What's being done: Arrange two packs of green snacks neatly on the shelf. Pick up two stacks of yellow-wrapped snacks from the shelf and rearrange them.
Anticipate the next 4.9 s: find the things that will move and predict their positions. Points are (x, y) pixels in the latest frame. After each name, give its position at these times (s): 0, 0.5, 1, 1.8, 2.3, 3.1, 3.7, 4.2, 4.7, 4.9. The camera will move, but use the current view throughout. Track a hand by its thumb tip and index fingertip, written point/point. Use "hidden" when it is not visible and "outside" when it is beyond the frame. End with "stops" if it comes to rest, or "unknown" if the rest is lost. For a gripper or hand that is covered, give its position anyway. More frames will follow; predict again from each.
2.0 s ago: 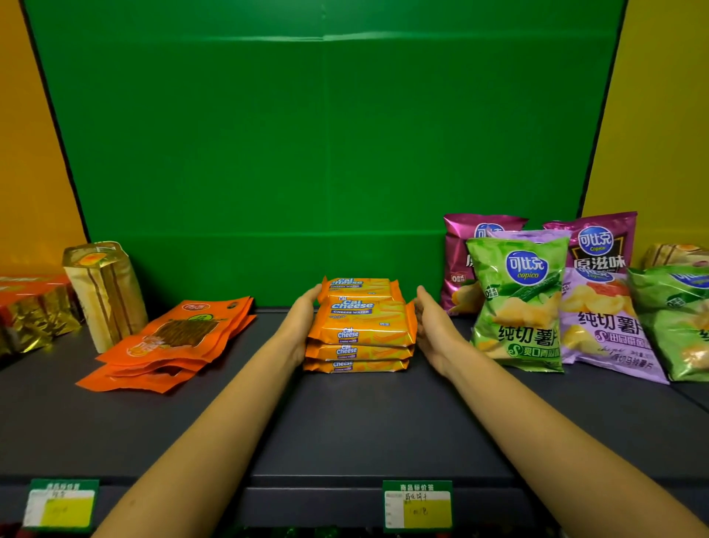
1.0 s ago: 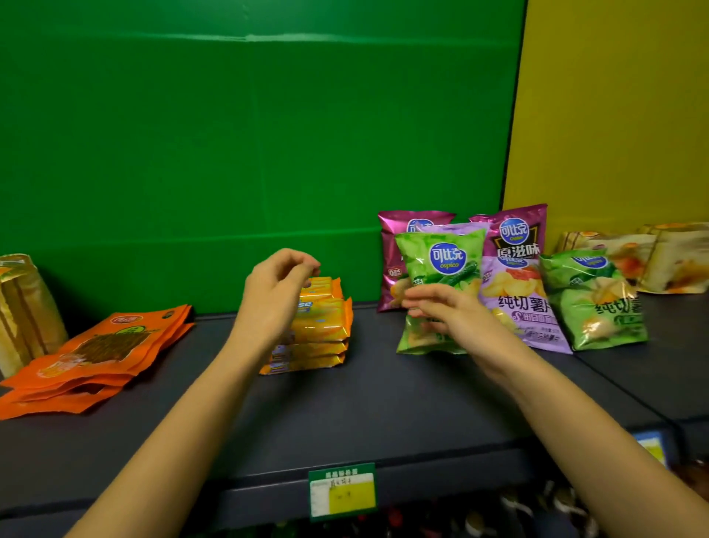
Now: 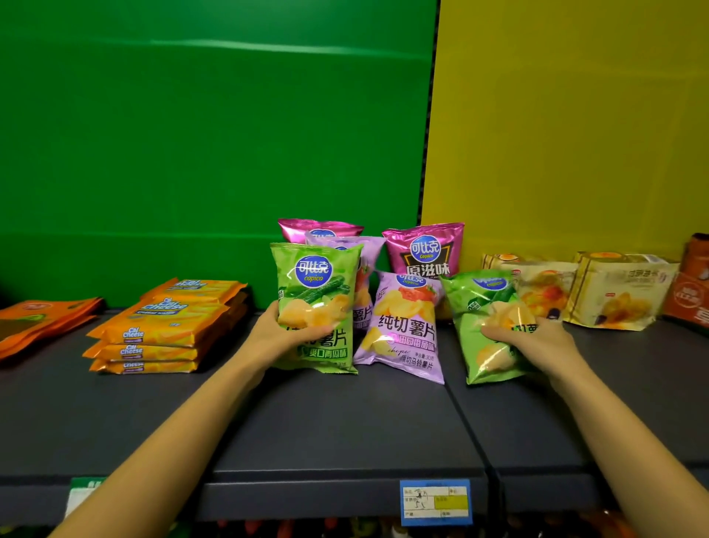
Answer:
green potato chip bag: (316, 306) (323, 318) (333, 320) (328, 306) stops
green potato chip bag: (493, 326) (422, 322) (409, 325) (407, 314) stops
lavender potato chip bag: (403, 325) (403, 325) (410, 271) (411, 256) stops
left hand: (333, 332)/(311, 303) (331, 334)/(331, 309) (344, 335)/(343, 315) (338, 326)/(325, 293) (343, 318)/(321, 290) outside unknown
right hand: (478, 326)/(495, 320) (402, 331)/(411, 318) (400, 343)/(417, 308) (396, 327)/(439, 300) (401, 326)/(452, 291) (215, 382)/(194, 384) outside outside outside outside

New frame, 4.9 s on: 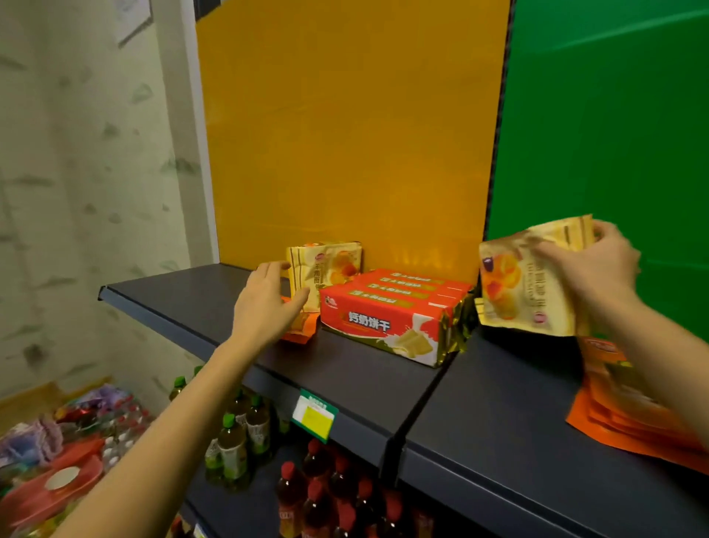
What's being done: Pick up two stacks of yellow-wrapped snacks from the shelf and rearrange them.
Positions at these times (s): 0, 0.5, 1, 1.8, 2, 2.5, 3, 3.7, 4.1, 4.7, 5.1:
yellow croissant pack: (535, 278) (489, 234) (487, 246) hidden hidden hidden hidden hidden hidden hidden hidden
yellow croissant pack: (325, 272) (318, 270) (301, 239) outside outside hidden hidden hidden hidden hidden hidden
left hand: (307, 283)/(288, 260) (324, 268)/(296, 257) (304, 234)/(285, 228) outside unknown
right hand: (533, 238)/(580, 221) (477, 196)/(534, 177) (478, 206)/(534, 184) unknown

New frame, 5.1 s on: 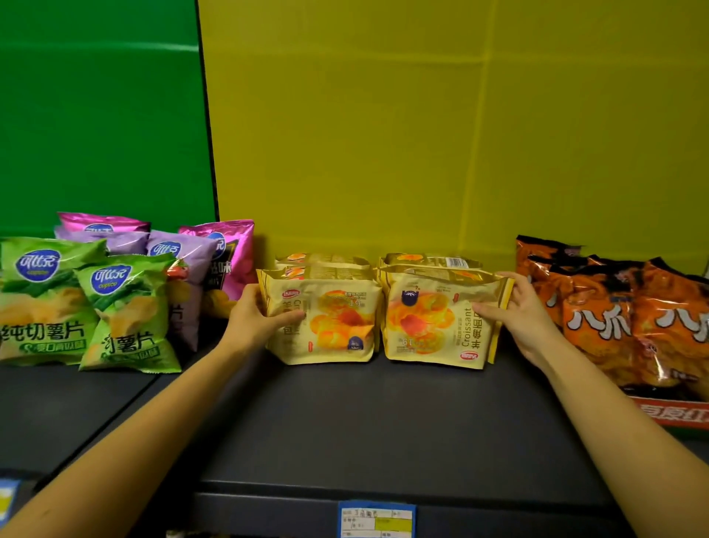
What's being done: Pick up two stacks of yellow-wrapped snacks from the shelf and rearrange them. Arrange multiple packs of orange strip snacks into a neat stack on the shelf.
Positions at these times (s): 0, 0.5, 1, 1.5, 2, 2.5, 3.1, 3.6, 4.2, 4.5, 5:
yellow croissant pack: (442, 317) (442, 318) (463, 330) hidden hidden hidden hidden hidden hidden hidden hidden
left hand: (302, 316)/(276, 292) (298, 312)/(281, 288) (82, 379)/(91, 379) unknown
right hand: (471, 309)/(489, 276) (462, 304)/(499, 254) (331, 326)/(320, 312) outside outside outside outside outside outside outside outside

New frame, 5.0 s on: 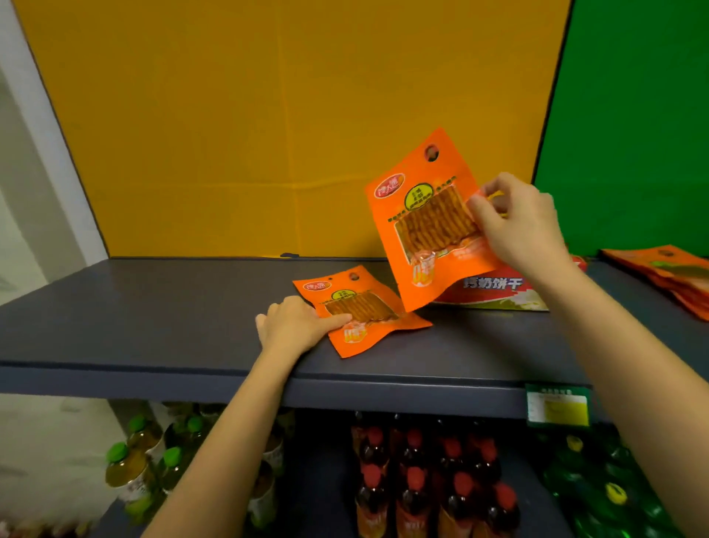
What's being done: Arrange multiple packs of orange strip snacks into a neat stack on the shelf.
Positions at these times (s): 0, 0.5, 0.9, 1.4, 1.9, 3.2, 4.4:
orange strip snack packet: (433, 221) (562, 260) outside outside outside outside outside
orange strip snack packet: (359, 308) (328, 265) (493, 222) outside outside (692, 287) outside
stack of orange snack packets: (670, 274) (670, 274) (670, 274) (670, 274) (670, 274) (695, 307) outside
left hand: (349, 308)/(317, 324) (302, 257)/(303, 239) (468, 219)/(462, 199) outside outside (680, 258)/(701, 271) outside/(683, 263)
right hand: (469, 193)/(472, 196) (616, 248)/(608, 249) outside outside outside outside outside

